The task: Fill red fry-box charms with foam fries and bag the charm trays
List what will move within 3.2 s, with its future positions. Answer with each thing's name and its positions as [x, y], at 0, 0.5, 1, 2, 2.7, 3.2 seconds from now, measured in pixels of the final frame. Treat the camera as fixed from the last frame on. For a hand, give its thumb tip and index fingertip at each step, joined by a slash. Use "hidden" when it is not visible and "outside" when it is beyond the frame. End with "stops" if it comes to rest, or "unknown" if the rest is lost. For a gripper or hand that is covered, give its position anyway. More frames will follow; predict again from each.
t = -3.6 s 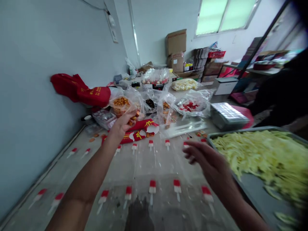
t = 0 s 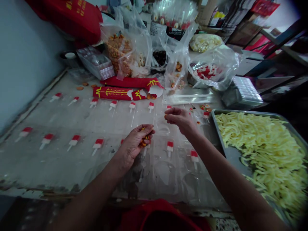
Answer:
handful of small orange charms: [146, 138] [132, 134] [133, 138] hidden [92, 131] hidden
small orange charm: [166, 117] [157, 115] [156, 116] stops
left hand: [154, 128]/[151, 129] [139, 123]/[137, 122] [137, 124]/[138, 123] unknown
right hand: [162, 118]/[164, 116] [156, 116]/[161, 115] [140, 122]/[140, 121] [115, 124]/[115, 124] [117, 115]/[117, 112] [98, 119]/[97, 116]

